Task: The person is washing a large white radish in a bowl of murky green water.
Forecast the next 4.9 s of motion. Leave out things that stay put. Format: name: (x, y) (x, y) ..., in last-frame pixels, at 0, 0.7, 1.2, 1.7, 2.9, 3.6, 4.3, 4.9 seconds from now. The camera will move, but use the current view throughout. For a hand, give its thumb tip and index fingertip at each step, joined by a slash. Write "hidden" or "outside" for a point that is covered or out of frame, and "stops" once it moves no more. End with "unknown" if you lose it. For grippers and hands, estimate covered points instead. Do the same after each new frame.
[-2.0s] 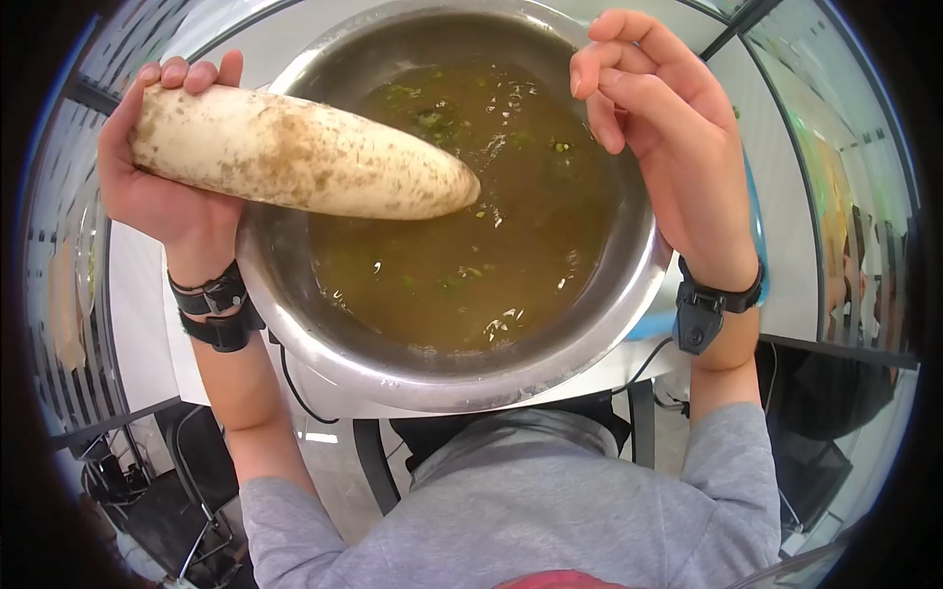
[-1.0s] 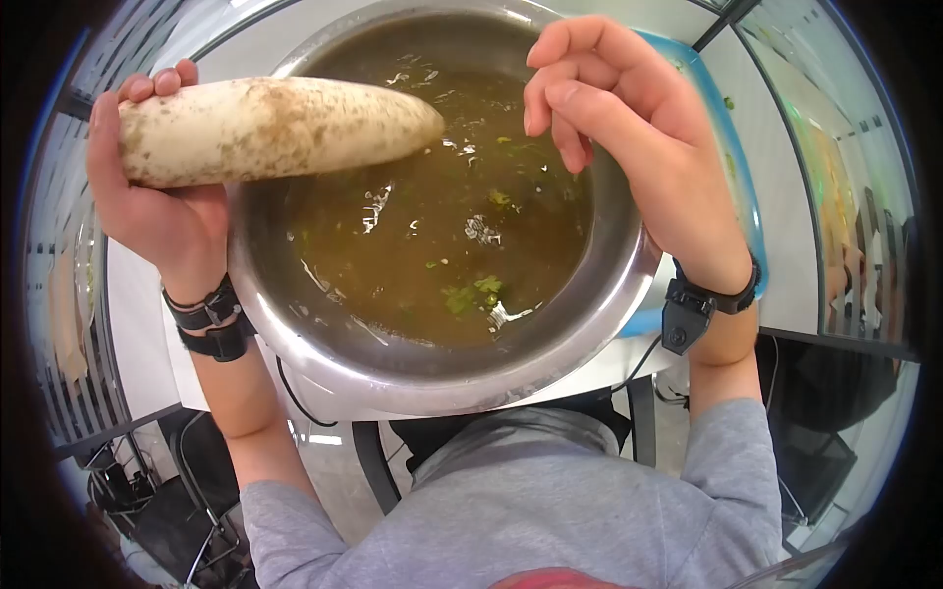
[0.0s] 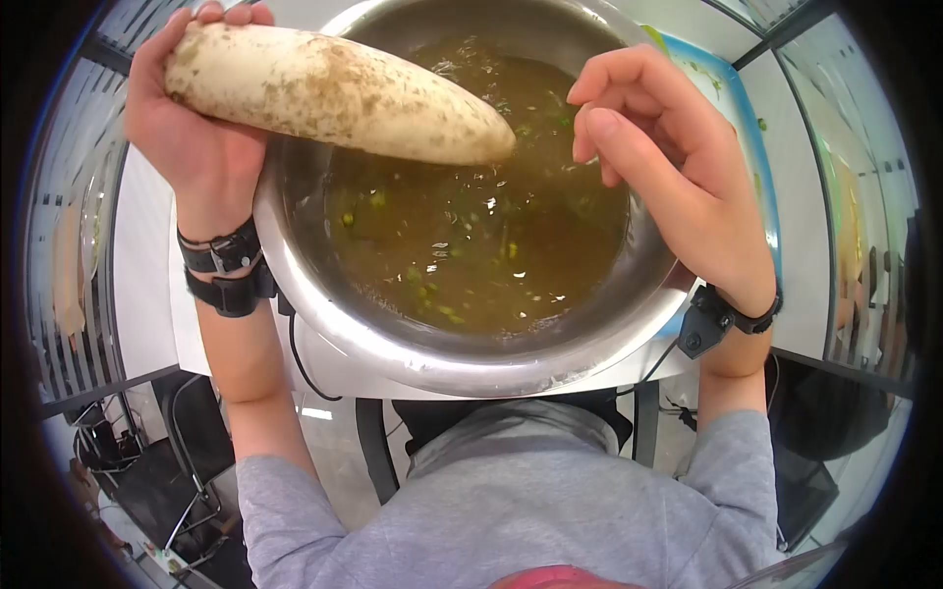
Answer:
large white radish: (333, 91) (300, 117) (339, 116) (319, 144) (329, 136) (299, 141) (333, 120) (299, 124)
left hand: (174, 28)/(197, 13) (192, 19)/(215, 17) (150, 57)/(164, 39) (225, 41)/(248, 28) (143, 67)/(152, 70) (198, 68)/(221, 81) (155, 58)/(165, 58) (204, 47)/(227, 58)
right hand: (600, 121)/(578, 99) (580, 136)/(572, 128) (637, 103)/(620, 98) (662, 91)/(640, 95) (688, 160)/(678, 156) stops

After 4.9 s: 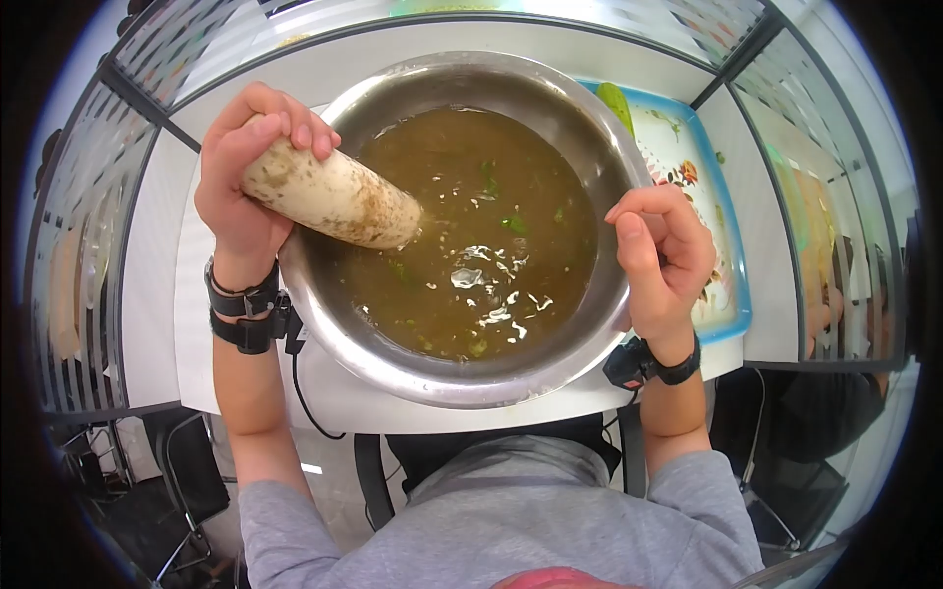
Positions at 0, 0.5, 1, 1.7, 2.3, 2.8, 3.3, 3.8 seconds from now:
large white radish: (330, 194) (349, 197) (337, 194) (350, 196) (335, 199) (348, 194) (336, 197) (349, 191)
left hand: (255, 122)/(272, 133) (218, 108)/(230, 115) (237, 110)/(255, 119) (210, 108)/(224, 111) (262, 116)/(280, 130) (213, 107)/(226, 109) (270, 106)/(281, 120) (215, 109)/(228, 115)

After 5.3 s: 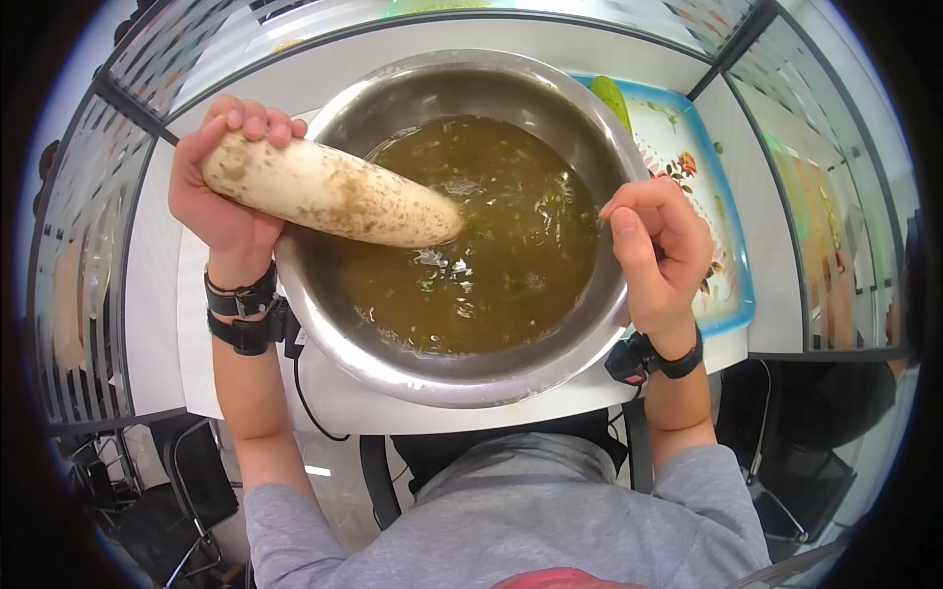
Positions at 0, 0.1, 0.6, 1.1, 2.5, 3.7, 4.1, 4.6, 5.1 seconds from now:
large white radish: (330, 190) (328, 192) (334, 197) (324, 202) (541, 192) (554, 181) (570, 197) (569, 199) (550, 177)
left hand: (214, 125)/(232, 128) (229, 124)/(252, 128) (223, 117)/(238, 123) (247, 114)/(265, 125) (277, 82)/(313, 100) (285, 86)/(303, 109) (287, 87)/(310, 108) unknown
right hand: (616, 209)/(611, 208) (617, 209)/(610, 209) (618, 207)/(613, 207) (575, 214)/(574, 211) (566, 172)/(589, 131) (694, 163)/(675, 140) (669, 171)/(665, 149) (650, 173)/(651, 152) (700, 173)/(684, 152)

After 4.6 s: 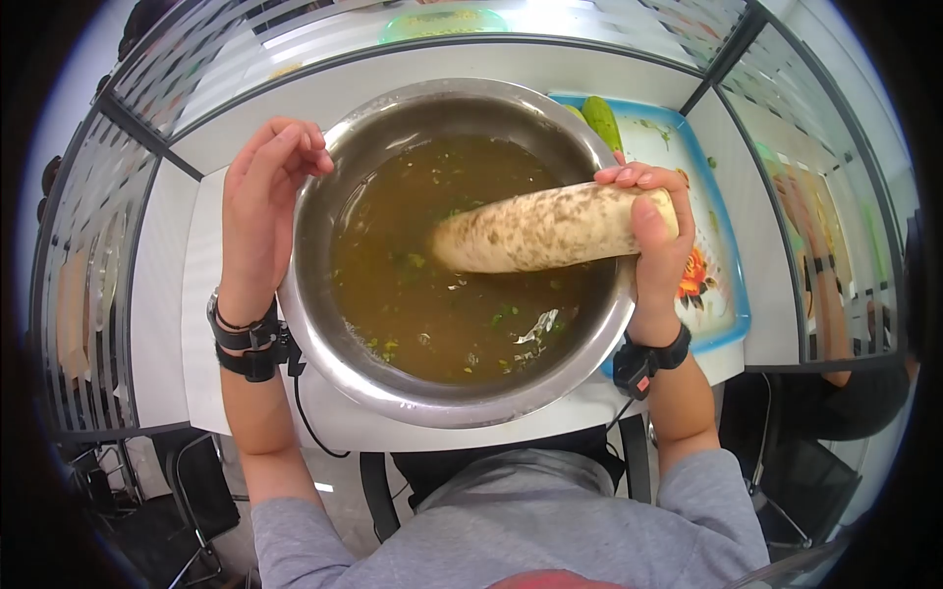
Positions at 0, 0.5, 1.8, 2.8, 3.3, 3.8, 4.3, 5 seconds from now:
large white radish: (553, 228) (535, 206) (535, 210) (528, 233) (394, 266) (368, 279) (425, 174) (505, 346)
right hand: (631, 200)/(633, 178) (684, 196)/(667, 176) (687, 199)/(673, 182) (515, 198)/(529, 159) (362, 309)/(372, 284) (303, 218)/(310, 199) (414, 82)/(417, 71) (449, 387)/(449, 367)

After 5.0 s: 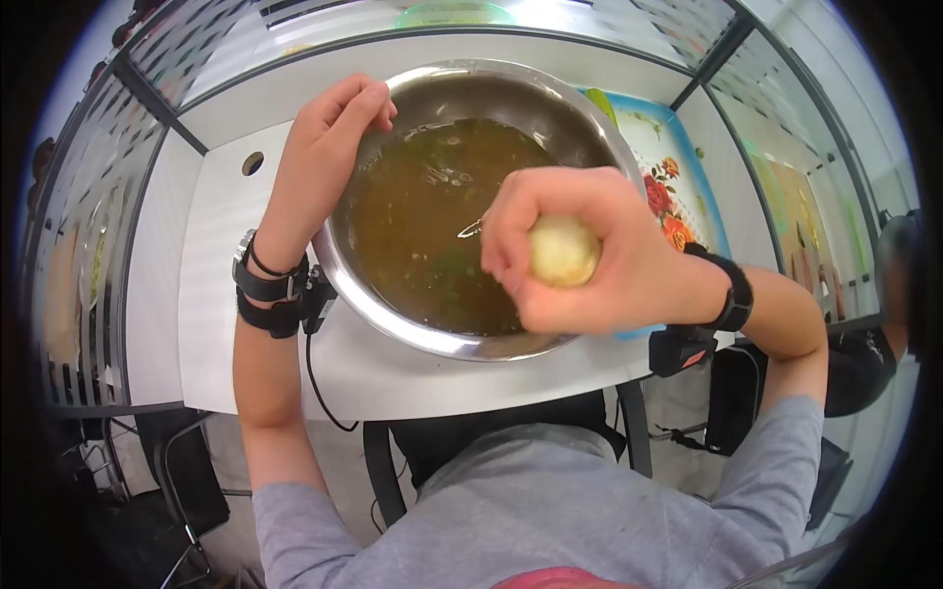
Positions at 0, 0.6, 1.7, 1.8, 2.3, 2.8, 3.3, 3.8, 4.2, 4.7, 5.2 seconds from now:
large white radish: (560, 250) (467, 306) (513, 284) (481, 283) (422, 250) (421, 258) (387, 178) (418, 167) (391, 176) (380, 166) (419, 179)
left hand: (378, 86)/(385, 118) (401, 148)/(437, 142) (517, 312)/(542, 185) (487, 309)/(500, 222) (411, 278)/(380, 236) (349, 264)/(325, 217) (398, 103)/(373, 98) (444, 154)/(435, 98) (319, 73)/(348, 79) (304, 83)/(330, 78) (395, 187)/(399, 145)
right hand: (507, 295)/(511, 271) (442, 327)/(436, 306) (553, 281)/(629, 198) (605, 233)/(643, 185) (641, 238)/(615, 225) (643, 261)/(610, 234) (657, 184)/(627, 197) (657, 206)/(611, 205) stops

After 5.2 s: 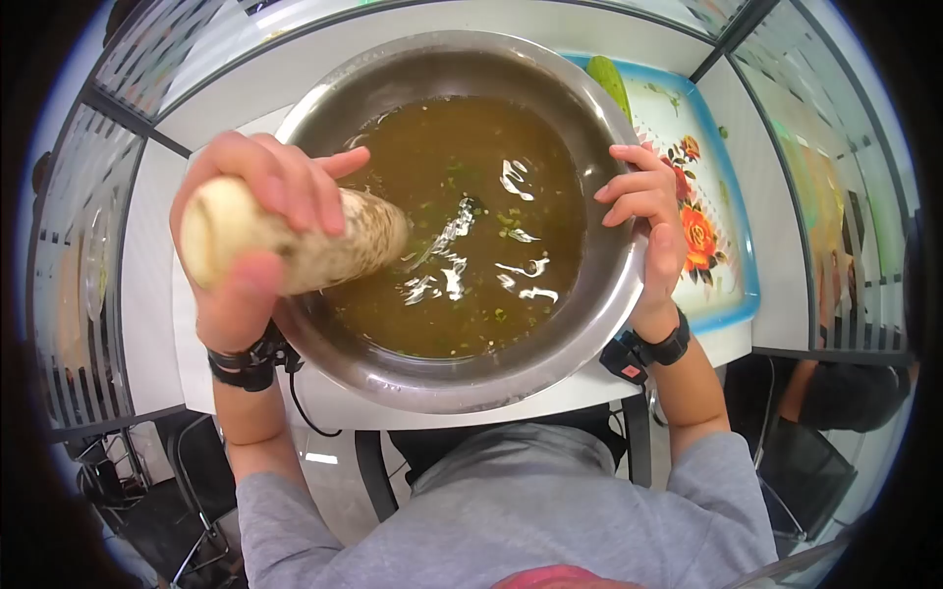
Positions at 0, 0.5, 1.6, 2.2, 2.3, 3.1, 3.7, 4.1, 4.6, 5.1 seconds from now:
large white radish: (298, 239) (289, 204) (303, 192) (320, 182) (335, 184) (286, 186) (290, 178) (299, 186) (310, 190) (324, 202)
left hand: (252, 269)/(280, 189) (166, 155)/(207, 117) (167, 130)/(199, 114) (233, 102)/(260, 90) (214, 98)/(245, 91) (227, 142)/(246, 108) (164, 134)/(191, 122) (213, 120)/(233, 101) (208, 117)/(229, 105) (205, 115)/(229, 104)

